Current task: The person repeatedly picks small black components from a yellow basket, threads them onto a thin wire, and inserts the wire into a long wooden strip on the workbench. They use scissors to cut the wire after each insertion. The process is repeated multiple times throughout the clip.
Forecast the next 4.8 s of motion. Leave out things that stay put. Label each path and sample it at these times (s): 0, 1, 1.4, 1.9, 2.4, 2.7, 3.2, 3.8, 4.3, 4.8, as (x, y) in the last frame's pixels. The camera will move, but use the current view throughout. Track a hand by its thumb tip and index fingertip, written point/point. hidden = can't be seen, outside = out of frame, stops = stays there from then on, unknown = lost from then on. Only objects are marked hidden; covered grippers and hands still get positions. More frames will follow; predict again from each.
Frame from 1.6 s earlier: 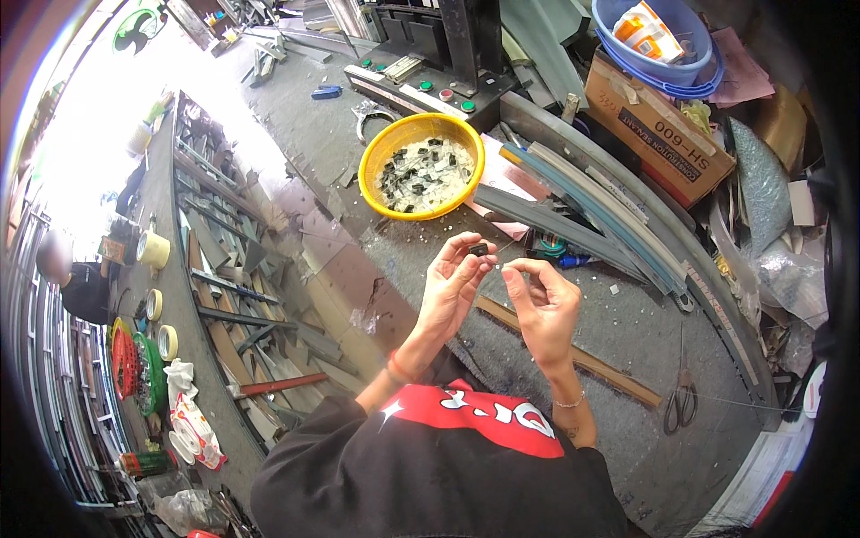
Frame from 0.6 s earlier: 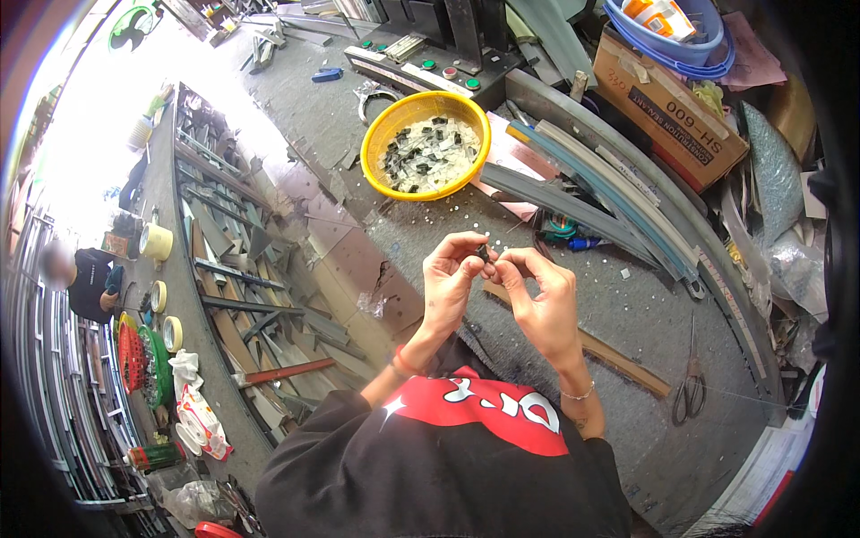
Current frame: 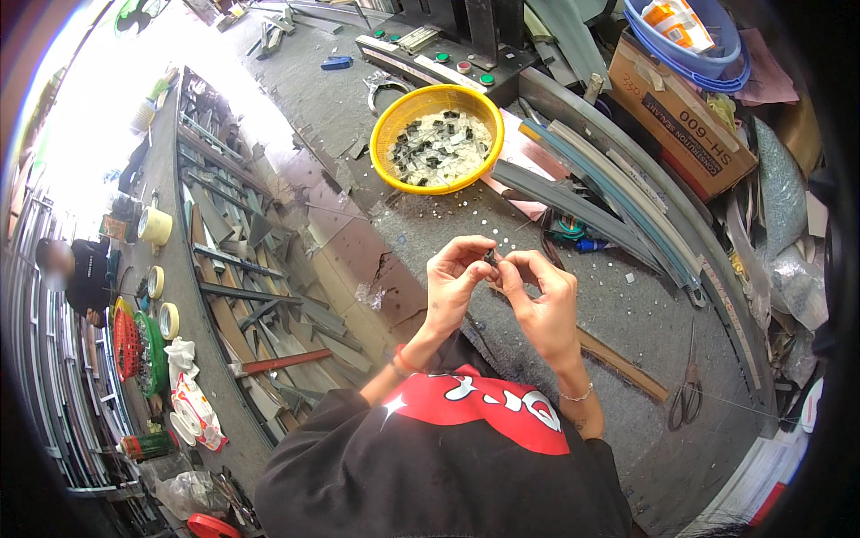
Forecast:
small black plastic component: (490, 257) (490, 261) (490, 263) (492, 278) (486, 283) (485, 281) (484, 271) (480, 276) (491, 258) (503, 253)
thin wire: (499, 264) (495, 266) (494, 269) (498, 281) (493, 287) (491, 286) hidden hidden hidden hidden
left hand: (486, 264)/(488, 241) (485, 268)/(487, 246) (490, 275)/(491, 252) (493, 288)/(477, 254) (492, 301)/(484, 276) (489, 296)/(482, 274) (465, 275)/(478, 271) (468, 282)/(473, 278) (485, 270)/(482, 263) (490, 266)/(492, 253)
right hand: (503, 268)/(503, 264) (498, 270)/(501, 267) (497, 273)/(497, 267) (493, 281)/(510, 272) (490, 290)/(506, 272) (488, 287)/(503, 272) (478, 274)/(491, 263) (477, 279)/(486, 270) (496, 261)/(503, 257) (504, 256)/(512, 253)

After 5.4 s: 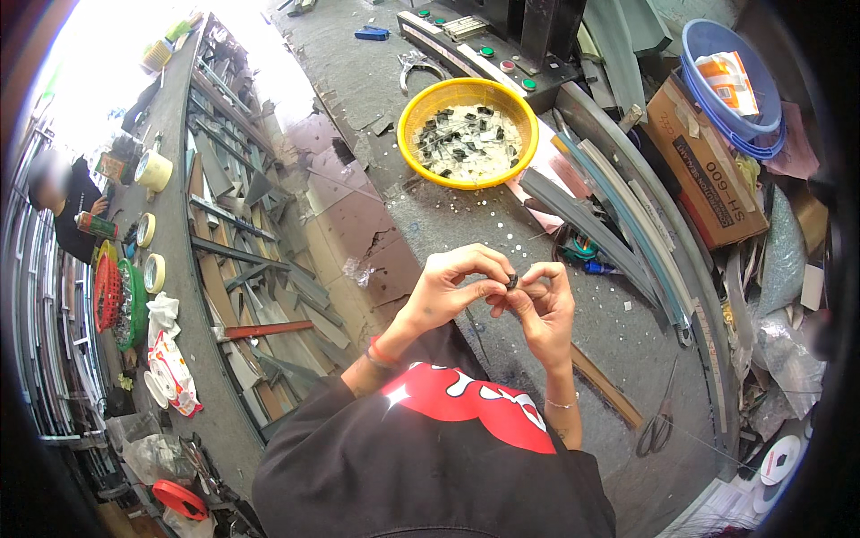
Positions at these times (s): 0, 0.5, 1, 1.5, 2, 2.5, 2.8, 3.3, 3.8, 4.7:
thin wire: (513, 289) hidden hidden hidden hidden hidden (566, 254) (560, 253) (567, 255) (551, 253)
left hand: (501, 290)/(503, 280) (550, 263)/(542, 248) (545, 272)/(541, 257) (548, 271)/(544, 260) (560, 239)/(559, 251) (562, 253)/(565, 231) (560, 259)/(563, 251) (546, 254)/(548, 248) (557, 269)/(570, 253) (541, 255)/(549, 252)
right hand: (509, 292)/(523, 279) (567, 261)/(551, 255) (560, 260)/(558, 266) (564, 261)/(563, 264) (549, 265)/(541, 274) (560, 255)/(560, 255) (559, 262)/(560, 264) (568, 258)/(565, 262) (571, 256)/(558, 253) (557, 257)/(546, 256)

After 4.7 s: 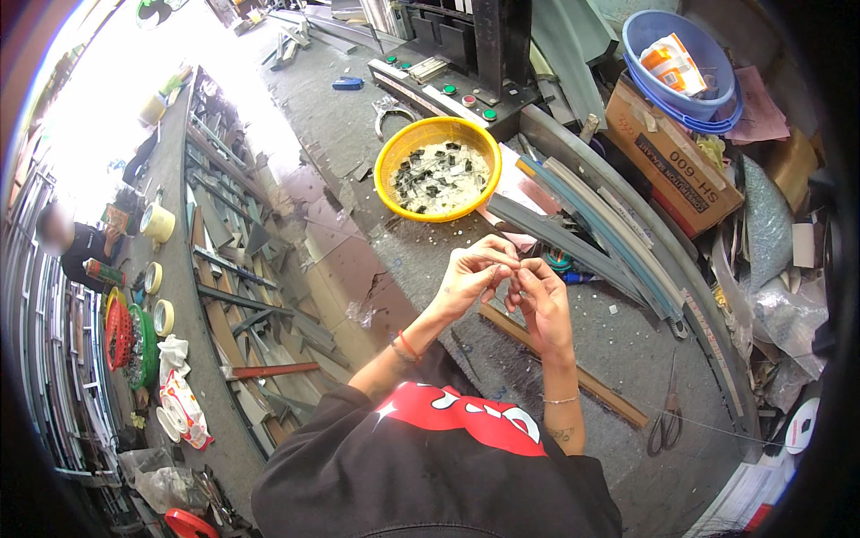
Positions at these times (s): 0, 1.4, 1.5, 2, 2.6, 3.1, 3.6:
thin wire: (517, 268) (526, 264) (522, 260) (523, 258) (531, 264) (539, 271) (540, 283)
left hand: (508, 270)/(515, 267) (521, 260)/(519, 274) (519, 256)/(521, 271) (521, 270)/(516, 263) (532, 268)/(529, 264) (534, 268)/(533, 275) (534, 284)/(531, 287)
right hand: (524, 271)/(514, 271) (523, 270)/(525, 268) (520, 268)/(522, 265) (527, 263)/(525, 260) (538, 276)/(535, 261) (541, 285)/(543, 275) (542, 288)/(546, 278)

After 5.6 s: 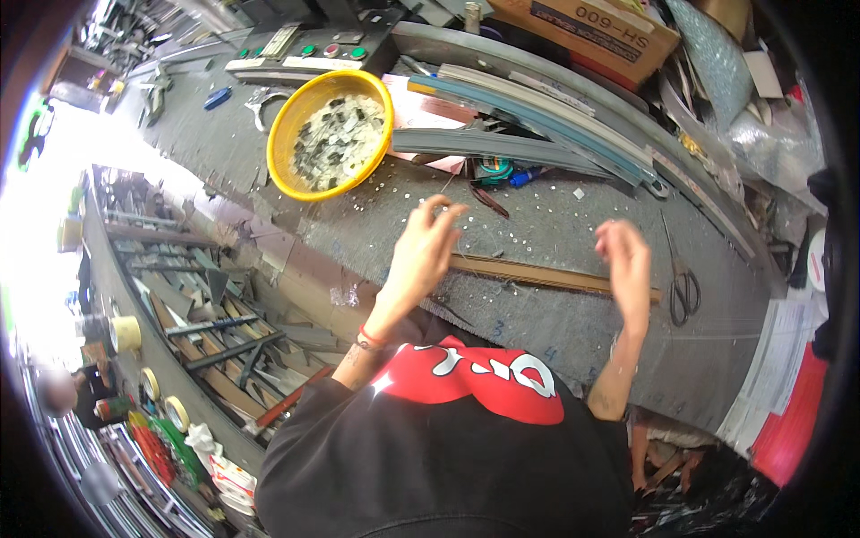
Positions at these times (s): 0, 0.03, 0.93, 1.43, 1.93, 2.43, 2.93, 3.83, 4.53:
thin wire: (531, 222) (520, 227) (484, 338) (499, 268) (499, 298) (493, 296) (498, 286) (492, 286) (513, 333)
left hand: (464, 243)/(471, 225) (463, 239)/(469, 220) (469, 381)/(483, 370) (486, 244)/(483, 236) (468, 303)/(496, 289) (486, 286)/(487, 279) (501, 277)/(488, 275) (502, 277)/(491, 279) (483, 293)/(480, 285)
right hand: (616, 218)/(606, 223) (605, 247)/(602, 245) (497, 304)/(488, 314) (510, 307)/(504, 304) (499, 302)/(500, 304) (500, 294)/(494, 301) (500, 285)/(486, 288) (491, 284)/(482, 294) (535, 370)/(537, 367)

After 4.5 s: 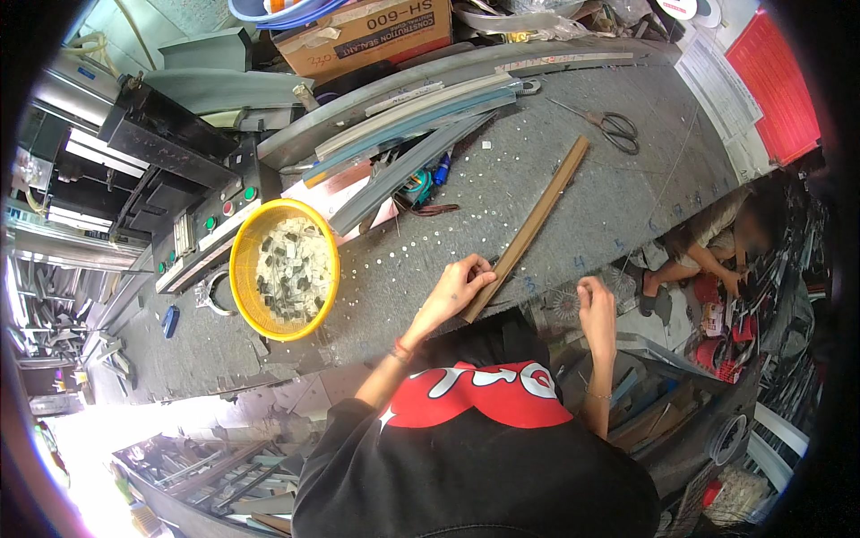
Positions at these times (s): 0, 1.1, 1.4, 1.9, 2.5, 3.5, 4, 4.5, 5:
thin wire: (540, 280) (488, 268) (494, 256) (494, 265) (494, 262) (503, 270) (553, 287) (514, 316) hidden
long wooden strip with metallic side: (531, 227) (529, 219) (523, 224) (524, 228) (521, 224) (492, 225) (485, 230) (488, 231) (475, 233)
left hand: (493, 275)/(485, 273) (467, 251)/(467, 255) (485, 250)/(478, 259) (496, 254)/(493, 267) (495, 248)/(491, 263) (438, 296)/(431, 269) (424, 298)/(414, 274) (441, 307)/(434, 302) (440, 296)/(434, 291)
right hand: (581, 286)/(580, 283) (497, 265)/(482, 273) (499, 257)/(485, 271) (497, 264)/(489, 273) (491, 257)/(494, 271) (557, 272)/(562, 272) (648, 277)/(638, 285) (547, 358)/(550, 354) (449, 316)/(450, 309)

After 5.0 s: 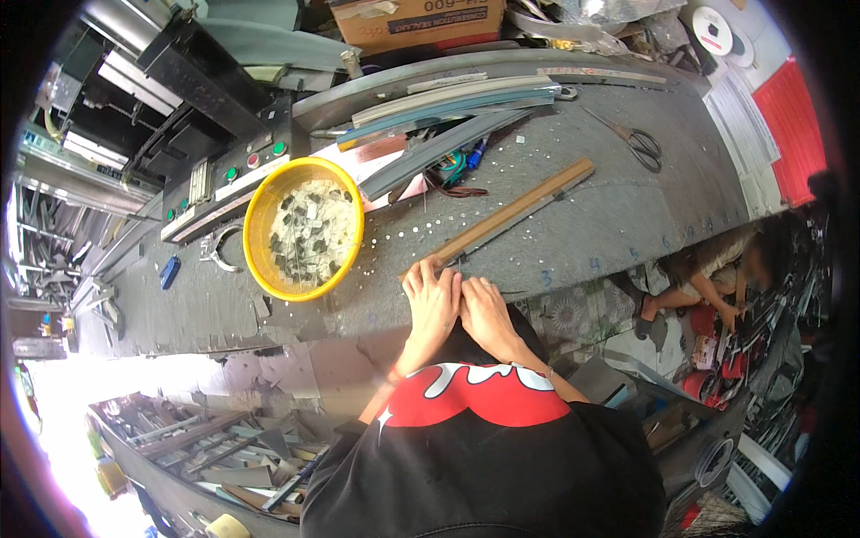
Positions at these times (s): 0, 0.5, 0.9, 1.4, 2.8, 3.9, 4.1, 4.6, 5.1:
thin wire: hidden hidden hidden hidden (541, 297) (547, 369) (512, 390) (515, 356) (593, 325)
left hand: (456, 278)/(450, 274) (459, 273)/(449, 271) (456, 273)/(452, 270) (452, 270)/(447, 265) (542, 357)/(541, 329) (372, 454)/(393, 462) (386, 466)/(412, 472) (409, 391)/(403, 394) (597, 335)/(587, 329)
right hand: (462, 300)/(463, 293) (431, 358)/(430, 350) (431, 358)/(432, 356) (433, 362)/(437, 360) (549, 291)/(545, 281) (681, 268)/(672, 276) (616, 322)/(613, 325) (624, 310)/(622, 309) (600, 328)/(597, 325)

